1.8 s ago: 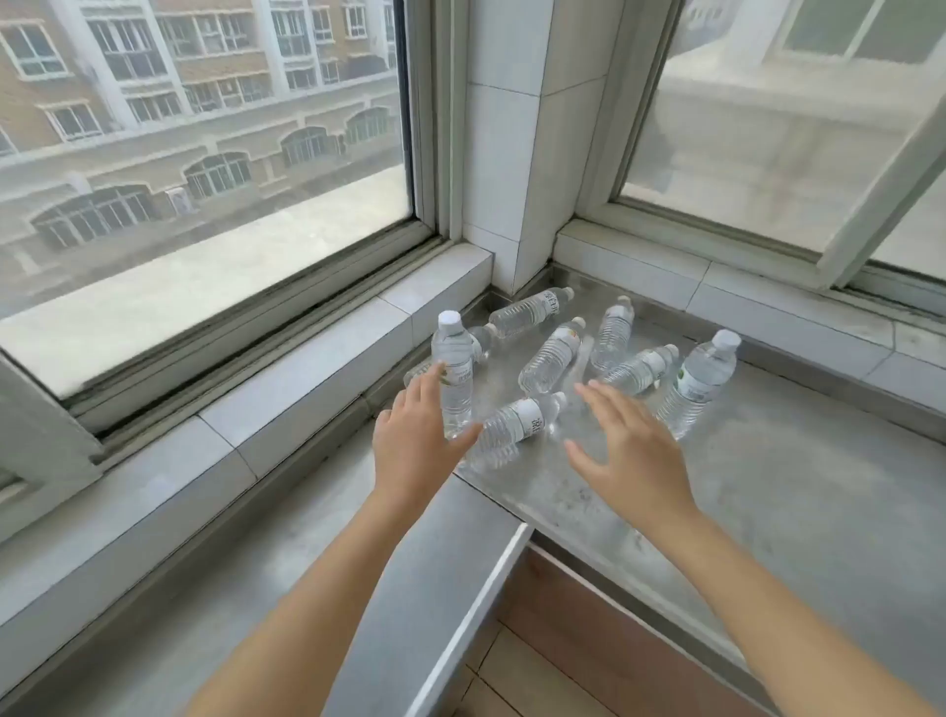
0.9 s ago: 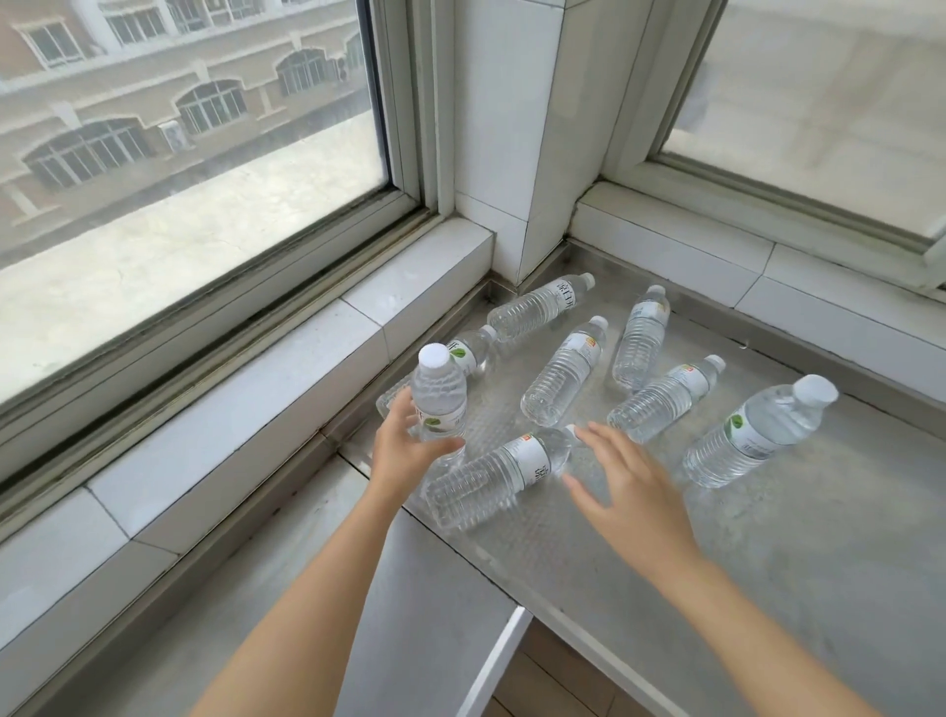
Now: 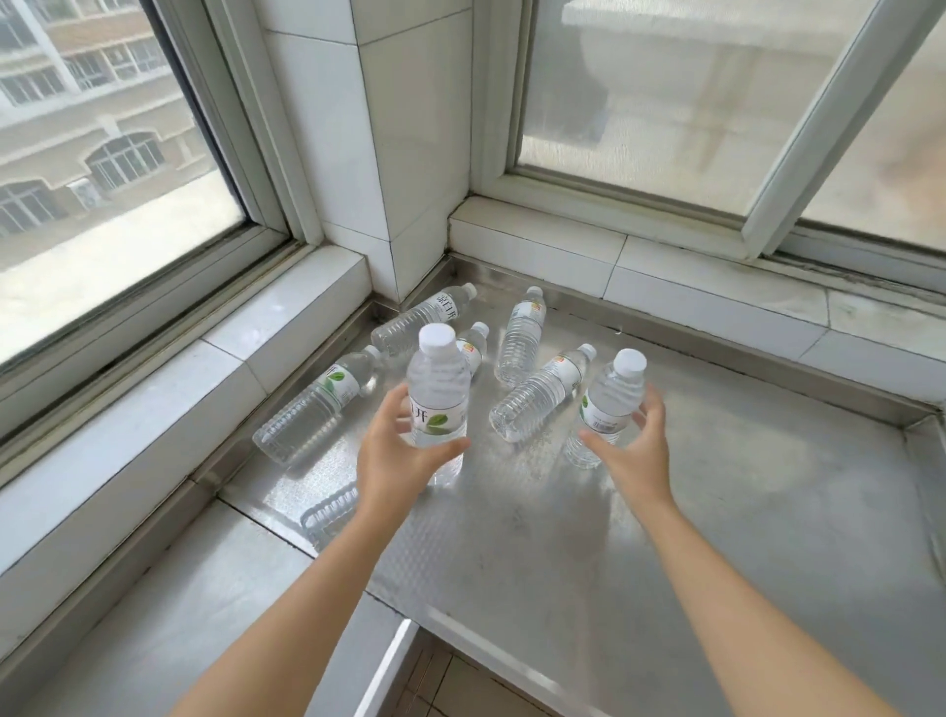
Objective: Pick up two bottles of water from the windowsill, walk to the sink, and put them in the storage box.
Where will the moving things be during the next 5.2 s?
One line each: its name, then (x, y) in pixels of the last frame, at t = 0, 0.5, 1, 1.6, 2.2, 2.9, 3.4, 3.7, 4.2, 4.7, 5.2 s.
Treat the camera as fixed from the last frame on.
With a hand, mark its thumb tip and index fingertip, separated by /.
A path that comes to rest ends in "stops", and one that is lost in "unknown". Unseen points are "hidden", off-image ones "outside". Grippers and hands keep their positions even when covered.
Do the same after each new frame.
clear water bottle with white cap: (439, 408) (432, 441) (313, 522) outside hidden hidden hidden hidden hidden hidden hidden
clear water bottle with white cap: (606, 409) (596, 414) (461, 490) outside hidden hidden hidden hidden hidden hidden hidden
left hand: (468, 442)/(423, 390) (465, 477)/(414, 421) (375, 564)/(282, 515) outside unknown
right hand: (579, 431)/(633, 385) (575, 428)/(598, 388) (451, 520)/(459, 427) outside unknown

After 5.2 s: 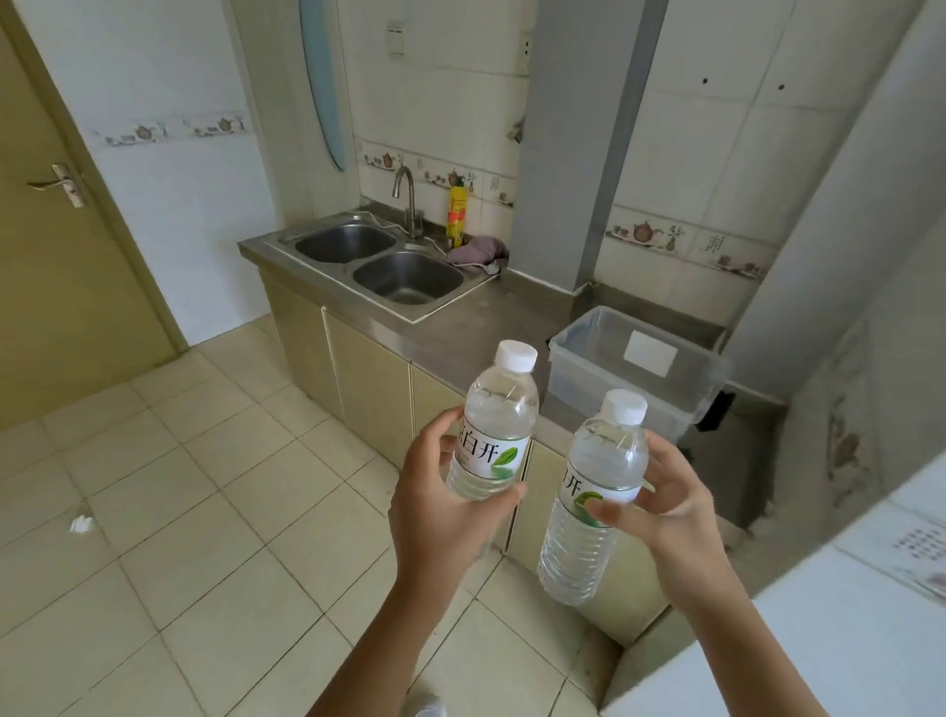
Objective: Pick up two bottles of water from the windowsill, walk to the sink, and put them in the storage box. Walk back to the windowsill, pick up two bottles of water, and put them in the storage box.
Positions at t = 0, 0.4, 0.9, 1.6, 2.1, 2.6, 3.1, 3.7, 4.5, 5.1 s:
clear water bottle with white cap: (491, 451) (535, 313) (639, 279) (667, 347) (656, 353) (672, 353) (673, 355) (675, 357) (675, 357) hidden
clear water bottle with white cap: (594, 498) (613, 370) (702, 328) (708, 366) (708, 372) (708, 363) (708, 365) (709, 364) (709, 364) hidden
left hand: (528, 497)/(467, 417) (555, 346)/(525, 282) (659, 297)/(636, 262) (682, 364)/(661, 335) (669, 373)/(664, 337) (686, 374)/(674, 341) (684, 375)/(667, 347) (679, 364)/(663, 336) (683, 416)/(714, 378) outside
right hand: (587, 520)/(612, 436) (597, 355)/(633, 321) (698, 319)/(719, 290) (705, 359)/(719, 332) (712, 367)/(719, 333) (695, 350)/(721, 326) (702, 356)/(720, 330) (711, 356)/(733, 329) (705, 443)/(756, 433) unknown

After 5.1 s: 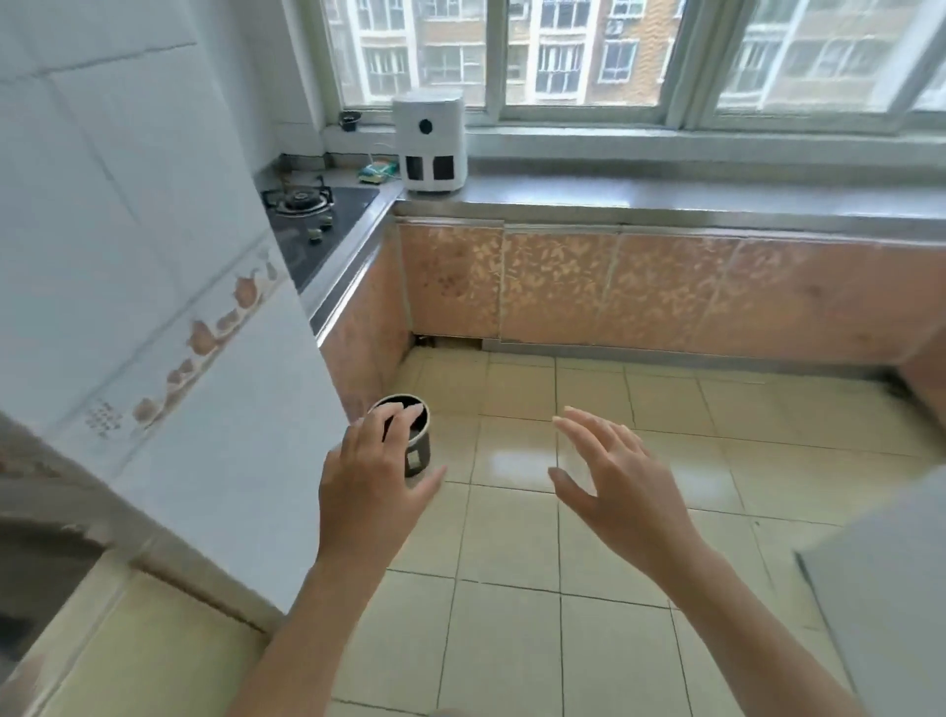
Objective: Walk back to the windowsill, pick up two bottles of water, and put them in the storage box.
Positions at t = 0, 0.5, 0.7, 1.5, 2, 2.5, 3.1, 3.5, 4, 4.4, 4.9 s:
left hand: (442, 476)/(416, 416) (652, 337)/(648, 283) (694, 301)/(699, 255) (884, 200)/(880, 186) outside outside outside outside outside outside outside
right hand: (553, 471)/(558, 426) (742, 349)/(772, 327) (774, 310)/(809, 298) (922, 218)/outside outside outside outside outside outside outside outside

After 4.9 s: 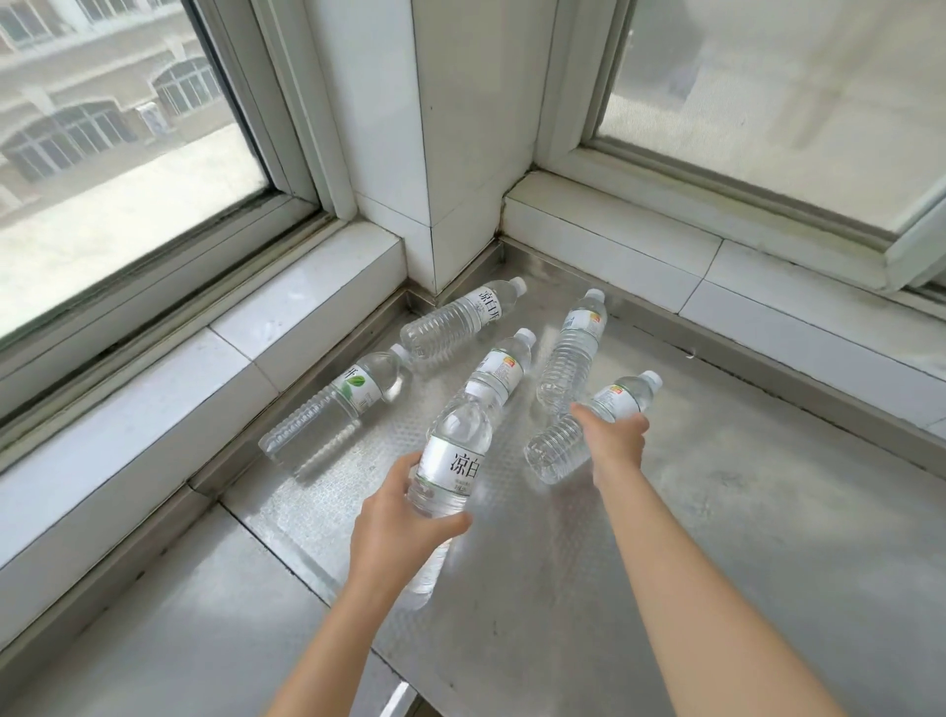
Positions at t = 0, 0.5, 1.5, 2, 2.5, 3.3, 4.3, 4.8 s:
clear water bottle with white cap: (445, 485) (449, 475) (406, 484) (337, 715) hidden hidden hidden hidden
clear water bottle with white cap: (591, 427) (587, 423) (559, 412) (510, 591) hidden hidden hidden hidden
left hand: (467, 519)/(437, 459) (473, 509)/(443, 450) (443, 526)/(397, 455) outside/(308, 670) unknown
right hand: (567, 402)/(619, 416) (562, 401)/(615, 420) (531, 440)/(577, 390) outside/(547, 501) unknown

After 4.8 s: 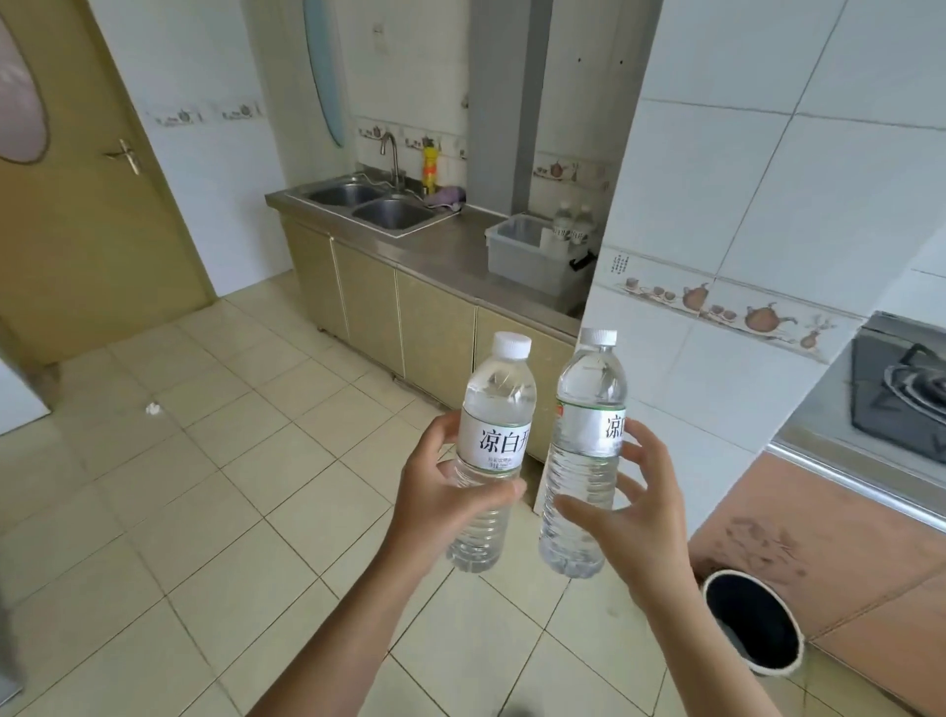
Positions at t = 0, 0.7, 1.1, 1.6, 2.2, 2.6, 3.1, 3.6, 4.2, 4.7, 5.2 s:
clear water bottle with white cap: (491, 451) (480, 254) (476, 211) (533, 196) (561, 220) (556, 235) stops
clear water bottle with white cap: (582, 454) (524, 255) (514, 221) (565, 209) (582, 220) (576, 235) (573, 236) stops
left hand: (518, 491)/(485, 424) (496, 264)/(477, 243) (485, 222)/(476, 199) (536, 205)/(534, 183) (560, 227)/(562, 210) (555, 246)/(556, 223) (555, 247)/(558, 229) (552, 245)/(556, 228) (552, 233)/(553, 221) (543, 217)/(547, 201) (502, 201)/(528, 198)
right hand: (556, 504)/(615, 421) (511, 279)/(535, 235) (497, 239)/(522, 208) (547, 219)/(578, 200) (560, 223)/(590, 215) (559, 237)/(586, 229) (561, 234)/(585, 226) (565, 242)/(589, 232) (563, 237)/(586, 229) (563, 220)/(583, 209) (513, 224)/(540, 225)

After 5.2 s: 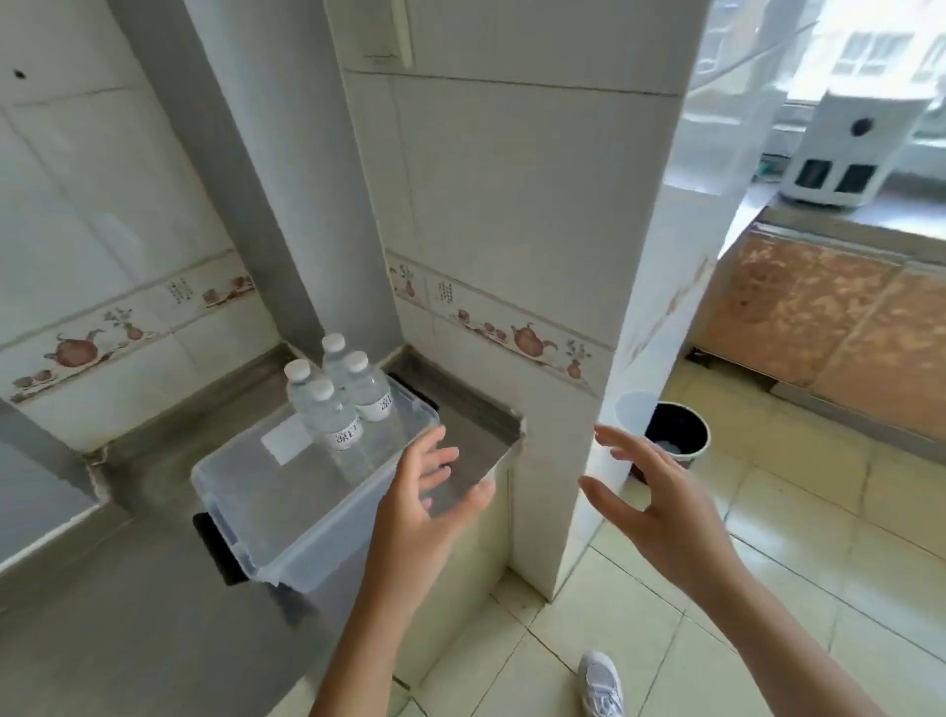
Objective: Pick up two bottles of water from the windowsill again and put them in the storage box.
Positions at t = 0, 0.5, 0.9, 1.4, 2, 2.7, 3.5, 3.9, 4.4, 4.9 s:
left hand: (495, 492)/(455, 427) (821, 509)/(783, 432) outside outside outside outside outside outside outside outside
right hand: (581, 487)/(591, 428) outside outside outside outside outside unknown

